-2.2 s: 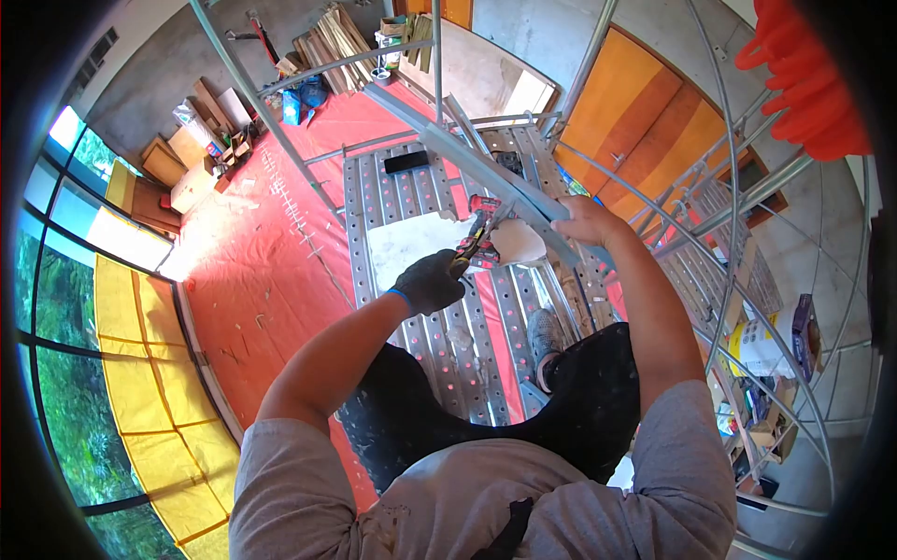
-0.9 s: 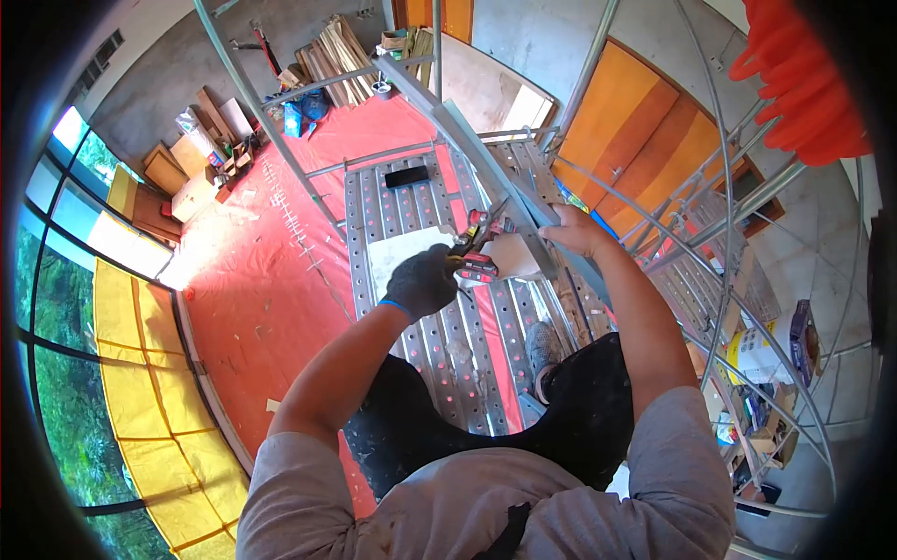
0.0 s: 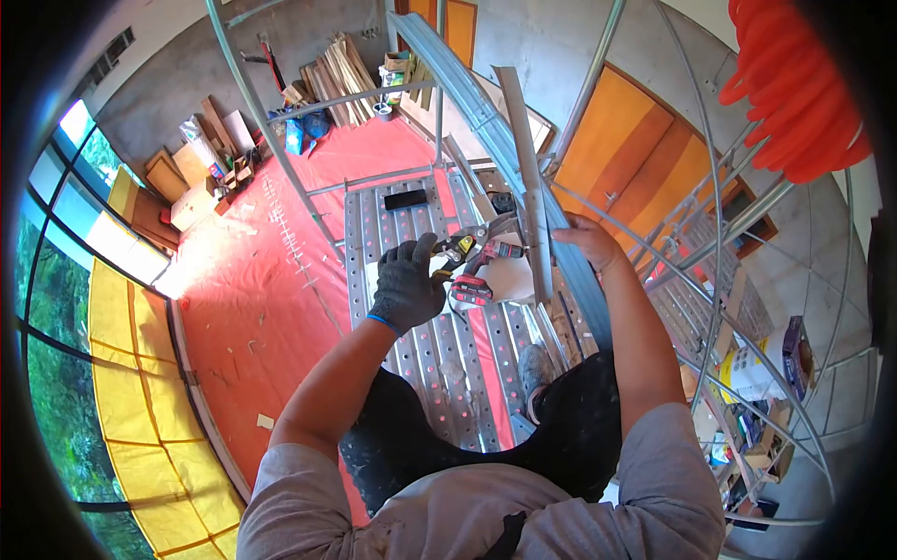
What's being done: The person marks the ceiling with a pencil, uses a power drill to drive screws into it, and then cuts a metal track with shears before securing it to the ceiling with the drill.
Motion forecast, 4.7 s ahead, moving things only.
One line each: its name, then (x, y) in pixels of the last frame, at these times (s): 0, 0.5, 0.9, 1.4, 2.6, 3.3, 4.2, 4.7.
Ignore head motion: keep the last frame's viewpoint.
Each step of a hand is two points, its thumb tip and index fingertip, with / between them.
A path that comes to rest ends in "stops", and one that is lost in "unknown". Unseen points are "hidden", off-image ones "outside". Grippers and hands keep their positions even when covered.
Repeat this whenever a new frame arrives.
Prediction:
metal track with attached angle piece: (524, 174) (522, 175) (520, 185) (520, 176) (513, 202) (510, 210) (518, 173) (523, 183)
yellow and black metal shears: (462, 246) (467, 246) (483, 262) (468, 258) (465, 244) (447, 254) (449, 243) (442, 256)
left hand: (435, 278)/(432, 237) (441, 283)/(435, 241) (473, 311)/(460, 274) (470, 310)/(454, 269) (457, 290)/(444, 259) (425, 286)/(417, 259) (444, 291)/(428, 249) (440, 298)/(426, 258)
right hand: (552, 234)/(541, 225) (549, 236)/(539, 221) (542, 235)/(537, 208) (543, 233)/(542, 206) (545, 230)/(550, 194) (555, 222)/(549, 198) (556, 228)/(548, 239) (559, 225)/(551, 237)

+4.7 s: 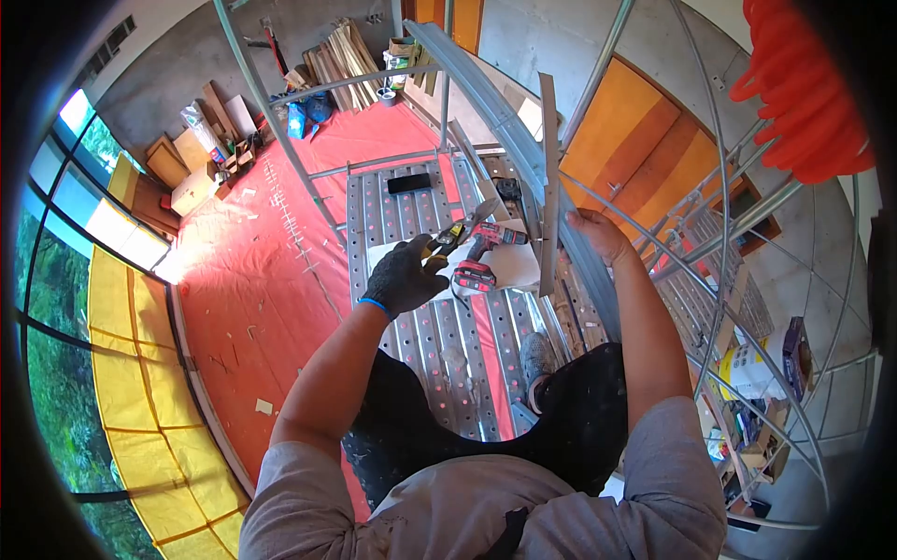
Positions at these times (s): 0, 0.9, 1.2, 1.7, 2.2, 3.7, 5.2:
metal track with attached angle piece: (533, 168) (544, 180) (543, 177) (553, 181) (558, 179) (549, 139) (538, 158)
yellow and black metal shears: (450, 239) (439, 305) (435, 314) (435, 326) (435, 338) stops
red cordless drill: (481, 248) (481, 248) (481, 248) (487, 233) (491, 249) (445, 211) (481, 237)
left hand: (445, 283)/(431, 242) (431, 332)/(420, 306) (436, 347)/(416, 310) (475, 255)/(460, 256) (489, 277)/(485, 269) (458, 252)/(462, 246) (493, 276)/(482, 245)
right hand: (568, 212)/(559, 224) (554, 205)/(561, 212) (552, 201)/(558, 209) (565, 202)/(559, 212) (570, 206)/(565, 214) (561, 204)/(559, 190) (566, 228)/(574, 216)

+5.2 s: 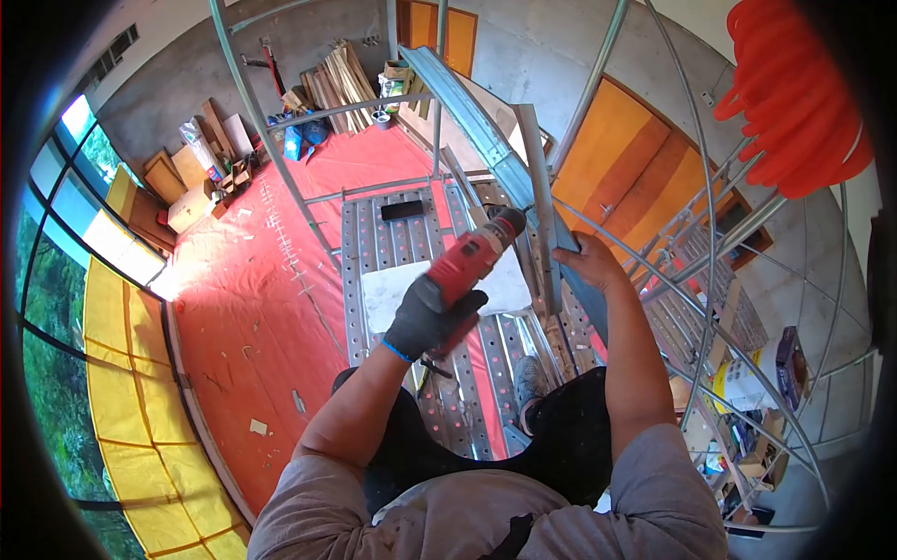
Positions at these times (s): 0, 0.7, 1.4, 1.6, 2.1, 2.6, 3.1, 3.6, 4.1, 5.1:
metal track with attached angle piece: (524, 189) (528, 188) (532, 194) (533, 189) (535, 187) (536, 195) (523, 184) (522, 186) (486, 198) (480, 219)
red cordless drill: (464, 273) (464, 282) (426, 287) (413, 279) (419, 302) (432, 292) stops
left hand: (479, 305)/(469, 275) (481, 306)/(473, 278) (441, 291)/(432, 288) (425, 284)/(421, 281) (421, 311)/(413, 301) (531, 240)/(535, 243) (548, 260)/(539, 258) (543, 259)/(538, 256) (473, 207)/(472, 193) (494, 236)/(493, 214)
right hand: (551, 256)/(560, 244) (556, 252)/(561, 244) (553, 248)/(558, 245) (553, 240)/(556, 241) (551, 230)/(556, 232) (554, 220)/(554, 219) (548, 221)/(546, 214) (548, 226)/(543, 222) (535, 242)/(526, 244) (525, 255)/(535, 213)

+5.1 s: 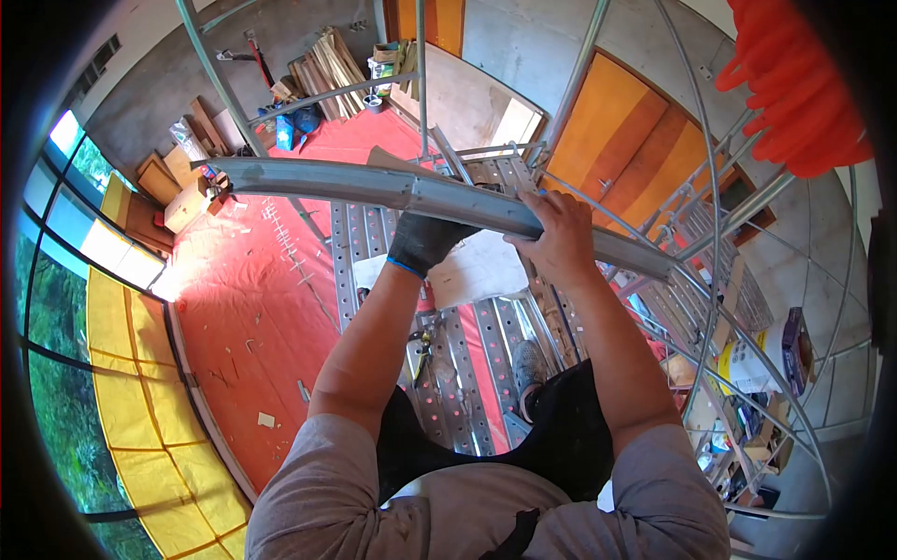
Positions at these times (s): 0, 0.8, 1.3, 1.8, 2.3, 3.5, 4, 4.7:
metal track with attached angle piece: (462, 203) (461, 202) (473, 201) (498, 175) (527, 161) (554, 140) (539, 152) (515, 160)
red cordless drill: (422, 297) (422, 297) (422, 297) (422, 297) (418, 280) (442, 189) (463, 250) (479, 227)
left hand: (480, 220)/(477, 196) (471, 209)/(482, 206) (474, 205)/(485, 206) (417, 256)/(413, 256) (411, 299)/(401, 285) (420, 227)/(410, 208) (463, 282)/(455, 259) (476, 283)/(468, 250)
right hand: (512, 239)/(522, 194) (508, 238)/(518, 193) (515, 239)/(530, 190) (529, 219)/(542, 202) (546, 209)/(541, 213) (564, 197)/(560, 193) (553, 205)/(553, 203) (535, 205)/(538, 207)

